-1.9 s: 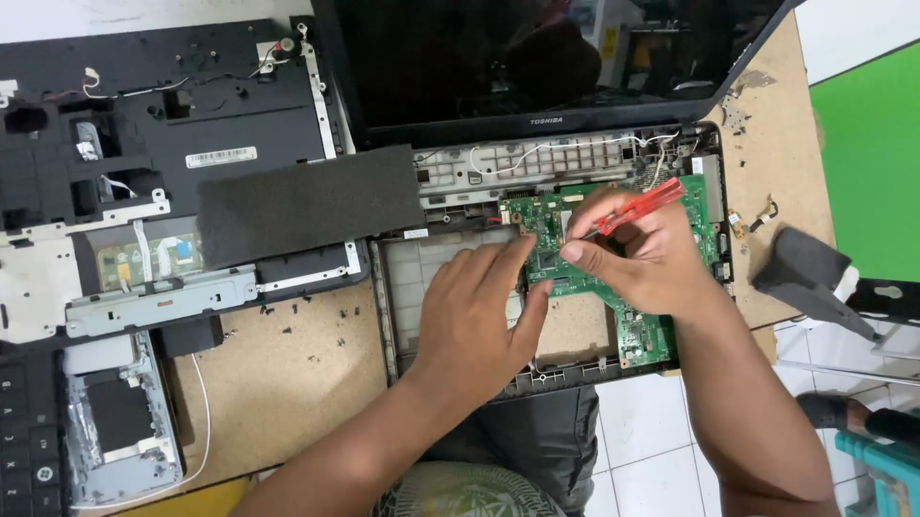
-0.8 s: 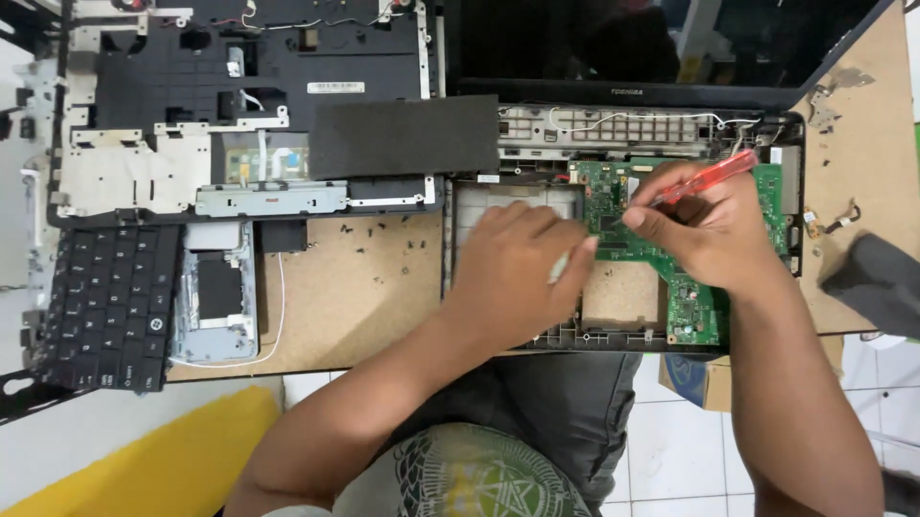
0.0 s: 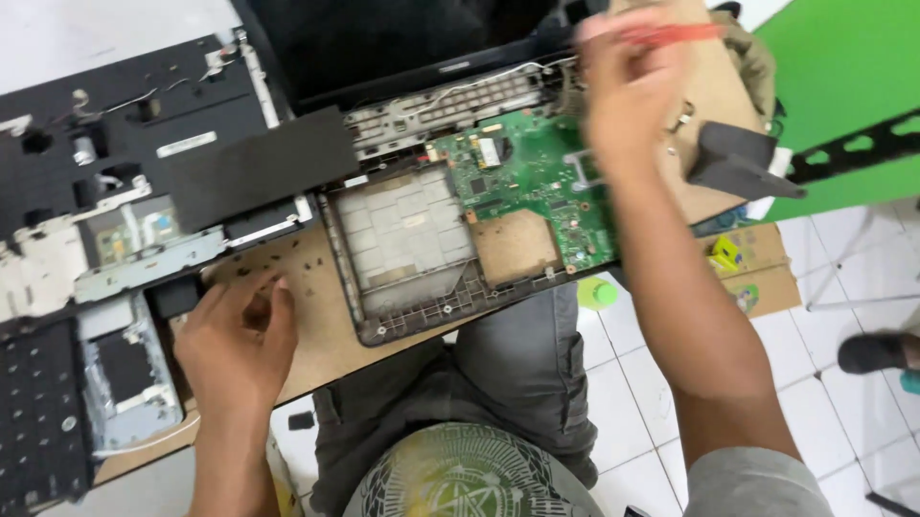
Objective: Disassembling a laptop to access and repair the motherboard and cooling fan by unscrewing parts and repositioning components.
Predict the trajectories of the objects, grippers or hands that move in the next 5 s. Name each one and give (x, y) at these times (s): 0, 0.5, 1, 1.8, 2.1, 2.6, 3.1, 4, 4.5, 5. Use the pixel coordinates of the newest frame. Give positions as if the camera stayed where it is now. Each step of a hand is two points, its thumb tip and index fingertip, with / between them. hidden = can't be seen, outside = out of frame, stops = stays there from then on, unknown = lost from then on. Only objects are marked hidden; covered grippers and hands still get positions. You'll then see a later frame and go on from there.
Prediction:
red-handled screwdriver: (654, 34) (520, 139) (524, 141) (522, 143) (525, 143) (568, 120) (680, 126) (718, 93) (518, 147) (517, 145)
small orange circuit board with black cable: (680, 121) (680, 121) (680, 121) (680, 121) (680, 121) (680, 121) (673, 115) (655, 103) (479, 160) (475, 157)
left hand: (278, 285)/(276, 274) (285, 280)/(283, 276) (288, 280)/(283, 274) (287, 280)/(283, 273) (286, 280)/(281, 270) (436, 323)/(426, 306) (436, 323)/(425, 312) (435, 324)/(424, 313) (436, 247)/(421, 215) (471, 171)/(478, 148)
right hand: (599, 21)/(597, 32) (478, 120)/(491, 134) (480, 121)/(493, 135) (477, 125)/(492, 136) (482, 121)/(496, 133) (519, 84)/(528, 97) (682, 127)/(660, 126) (678, 72)/(696, 52) (483, 152)/(492, 131) (484, 157)/(490, 134)

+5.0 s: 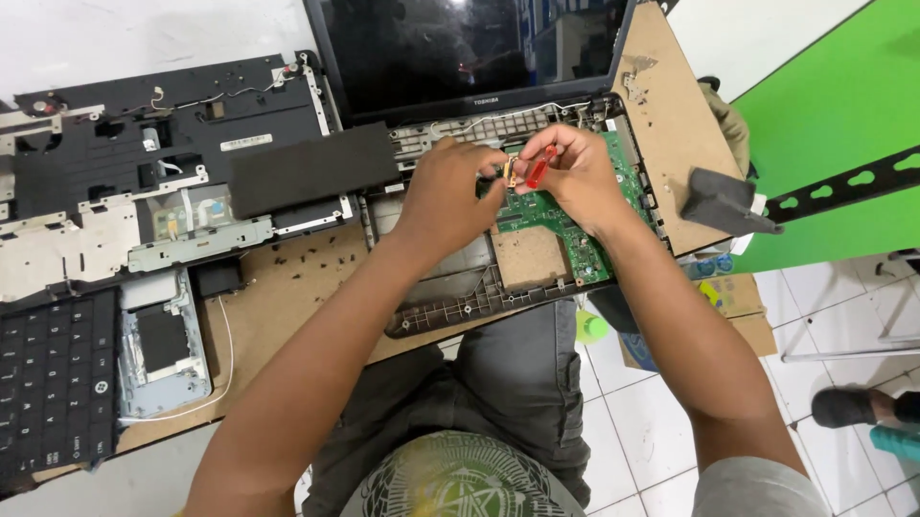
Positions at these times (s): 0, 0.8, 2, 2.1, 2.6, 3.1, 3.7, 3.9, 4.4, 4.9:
red-handled screwdriver: (542, 164) (533, 184) (521, 185) (521, 185) (522, 182) (523, 183) (521, 182) (521, 181) (521, 183) (519, 197)
small orange circuit board with black cable: (506, 171) (504, 172) (485, 173) (483, 173) (479, 175) (482, 173) (466, 147) (445, 133) (435, 130) (453, 143)
left hand: (503, 181)/(510, 163) (490, 175)/(496, 180) (441, 191)/(466, 155) (429, 192)/(459, 157) (456, 191)/(469, 165) (452, 172)/(459, 158) (443, 160)/(456, 140) (454, 151)/(452, 145) (462, 151)/(446, 157) (479, 164)/(462, 162)
right hand: (512, 172)/(519, 153) (519, 181)/(514, 172) (509, 184)/(501, 175) (510, 183)/(501, 174) (510, 186)/(501, 177) (506, 183)/(506, 176) (505, 179)/(505, 175) (509, 179)/(506, 177) (506, 177)/(506, 175) (493, 184)/(495, 175)

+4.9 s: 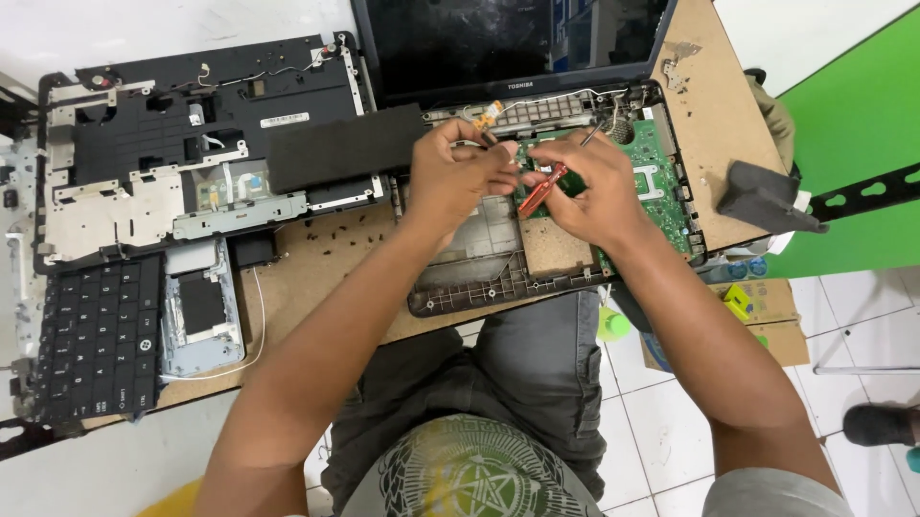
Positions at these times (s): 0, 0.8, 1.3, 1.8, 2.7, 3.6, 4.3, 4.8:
red-handled screwdriver: (551, 181) (560, 179) (563, 177) (569, 174) (563, 172) stops
small orange circuit board with black cable: (487, 124) (535, 155) (527, 161) (529, 155) hidden hidden hidden hidden
left hand: (512, 147)/(494, 145) (422, 113)/(426, 102) (519, 171)/(521, 186) (515, 154)/(512, 164) (479, 152)/(490, 157) (475, 162)/(476, 153) (479, 147)/(486, 157) (479, 147)/(485, 162)
right hand: (525, 167)/(527, 159) (556, 161)/(535, 156) (548, 159)/(536, 157) stops

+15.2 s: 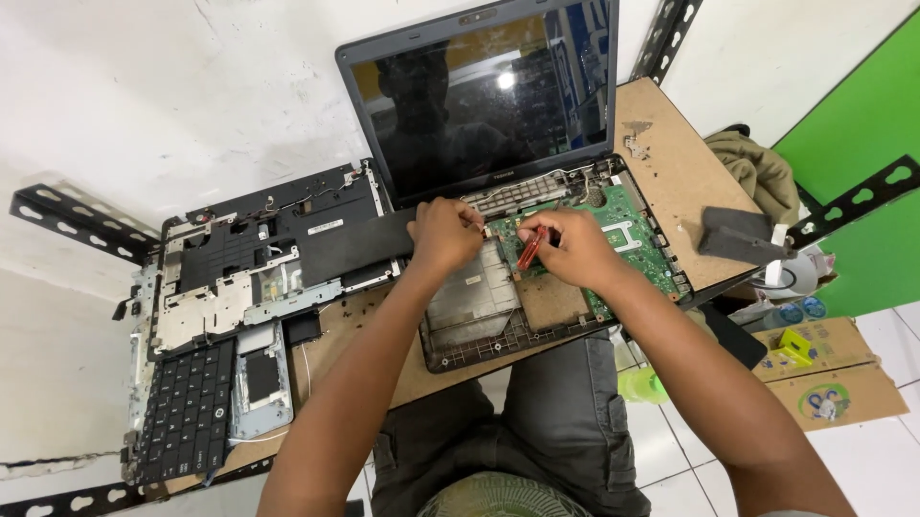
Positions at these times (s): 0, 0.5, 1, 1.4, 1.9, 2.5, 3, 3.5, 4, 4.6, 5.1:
red-handled screwdriver: (533, 244) (535, 245) (535, 244) (534, 244) (534, 244) (533, 246) (533, 236) (498, 212) (485, 209) (475, 210) (461, 217)
left hand: (475, 229)/(481, 230) (474, 231)/(479, 232) (475, 229)/(480, 233) (473, 231)/(480, 236) (473, 230)/(484, 228) (472, 227)/(480, 211) (471, 229)/(482, 211) (472, 233)/(479, 220) (471, 235)/(473, 218) (472, 235)/(468, 208) (472, 236)/(466, 205)
right hand: (522, 233)/(517, 229) (519, 232)/(515, 230) (521, 233)/(514, 228) (521, 234)/(514, 229) (519, 232)/(515, 230) (521, 231)/(513, 229) (524, 233)/(518, 229) (499, 232)/(504, 223) (488, 230)/(492, 221) (486, 224)/(488, 222) (470, 227)/(486, 215)

